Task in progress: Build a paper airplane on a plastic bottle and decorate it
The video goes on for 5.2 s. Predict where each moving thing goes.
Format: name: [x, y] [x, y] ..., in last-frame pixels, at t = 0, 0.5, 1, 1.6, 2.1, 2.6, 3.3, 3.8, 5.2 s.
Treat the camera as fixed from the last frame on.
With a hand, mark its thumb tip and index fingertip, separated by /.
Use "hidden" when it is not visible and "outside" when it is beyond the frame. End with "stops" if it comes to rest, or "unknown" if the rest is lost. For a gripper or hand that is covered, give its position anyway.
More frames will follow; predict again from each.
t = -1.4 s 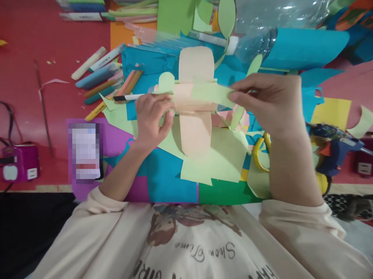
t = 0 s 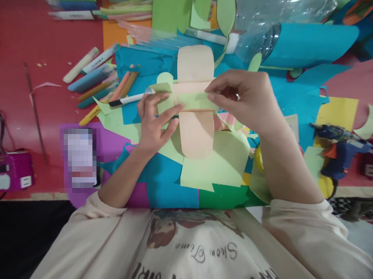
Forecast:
plastic bottle airplane with paper wings: [195, 96] [196, 96] [196, 95] [198, 111] stops
light green paper strip: [196, 101] [197, 101] [197, 101] [201, 115] stops
left hand: [178, 121]/[184, 107] [177, 121]/[183, 107] [173, 121]/[180, 107] [187, 143]/[197, 120] [192, 142]/[200, 117] [193, 143]/[200, 116] [191, 143]/[199, 116] [185, 140]/[189, 118] [177, 134]/[185, 119]
right hand: [206, 96]/[207, 97] [218, 95]/[217, 100] [213, 100]/[208, 94] [222, 126]/[209, 101] [211, 132]/[200, 119] [204, 136]/[195, 119] [206, 133]/[197, 118] [221, 125]/[210, 105] [226, 119]/[216, 106]

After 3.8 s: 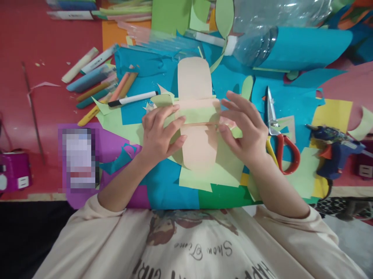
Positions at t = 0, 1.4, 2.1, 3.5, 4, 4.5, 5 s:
plastic bottle airplane with paper wings: [196, 112] [197, 111] [199, 90] [198, 90] [195, 88] stops
light green paper strip: [198, 115] [198, 115] [200, 94] [198, 101] [194, 99] stops
ochre brown marker: [127, 85] [127, 85] [127, 85] [124, 84] [153, 122] [144, 95] [215, 142]
left hand: [184, 141]/[188, 119] [176, 135]/[184, 120] [127, 98]/[131, 97] [115, 84]/[115, 95] [152, 116]/[139, 125] [139, 112]/[144, 99] [197, 148]/[198, 145]
right hand: [219, 126]/[208, 106] [224, 120]/[214, 108] [223, 109]/[230, 85] [204, 129]/[214, 91] [213, 124]/[207, 116] [208, 134]/[201, 133] [201, 139]/[186, 131]

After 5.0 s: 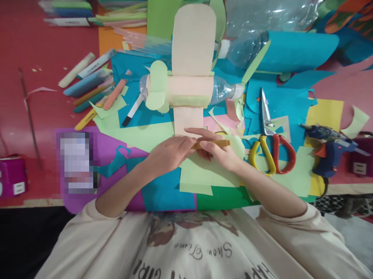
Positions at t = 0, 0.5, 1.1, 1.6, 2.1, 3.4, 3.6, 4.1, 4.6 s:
plastic bottle airplane with paper wings: [190, 91] [190, 91] [192, 101] [192, 101] stops
light green paper strip: [190, 101] [190, 101] [193, 114] hidden hidden hidden hidden hidden hidden
ochre brown marker: [211, 143] [203, 150] [235, 134] [237, 124] [222, 128] [204, 132] [207, 131] [218, 128] [228, 123]
left hand: [194, 150]/[196, 146] [154, 120]/[160, 121] [188, 145]/[189, 125] [187, 147]/[188, 123] [188, 149]/[187, 118] [183, 143]/[183, 121] stops
right hand: [197, 141]/[183, 133] [197, 148]/[184, 146] [223, 131]/[204, 124] [234, 115]/[213, 115] [201, 128]/[200, 128] [190, 134]/[189, 135] [193, 133]/[193, 136] [202, 128]/[204, 131] [209, 123]/[213, 129]

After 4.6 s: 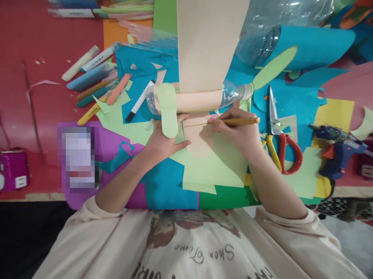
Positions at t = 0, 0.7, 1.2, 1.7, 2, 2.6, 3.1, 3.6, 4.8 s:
ochre brown marker: [234, 121] [236, 132] [239, 132] [234, 132] [232, 135] [228, 140] [223, 146] [218, 153] [223, 149]
right hand: [214, 121]/[218, 126] [218, 128]/[218, 126] [219, 127]/[220, 129] [216, 129]/[218, 129] [216, 131]/[217, 132] [214, 138]/[214, 140] [208, 143]/[208, 145] [202, 149]/[203, 153] [204, 145]/[204, 150]

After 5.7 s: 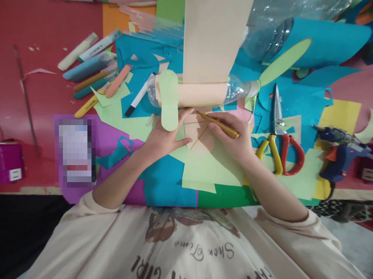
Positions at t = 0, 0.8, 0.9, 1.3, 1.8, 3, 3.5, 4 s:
ochre brown marker: [219, 125] [219, 133] [219, 133] [220, 136] [218, 141] [220, 125] [220, 126] [227, 135]
right hand: [208, 124]/[205, 118] [208, 132]/[205, 130] [208, 133]/[205, 132] [208, 135]/[204, 135] [205, 139]/[201, 142] [211, 124]/[209, 120] [211, 126]/[208, 123] [217, 135]/[217, 136]

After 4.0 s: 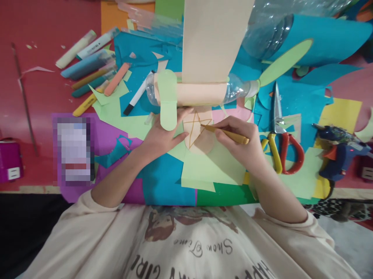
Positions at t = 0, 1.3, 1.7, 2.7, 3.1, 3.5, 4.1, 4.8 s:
ochre brown marker: [226, 134] [241, 139] [229, 125] [231, 127] [226, 128] [225, 128] [234, 131] [234, 129]
right hand: [216, 133]/[216, 135] [231, 137]/[235, 147] [214, 121]/[210, 120] [217, 124]/[212, 126] [213, 125]/[210, 126] [212, 127]/[209, 128] [220, 128]/[220, 134] [220, 126]/[217, 131]

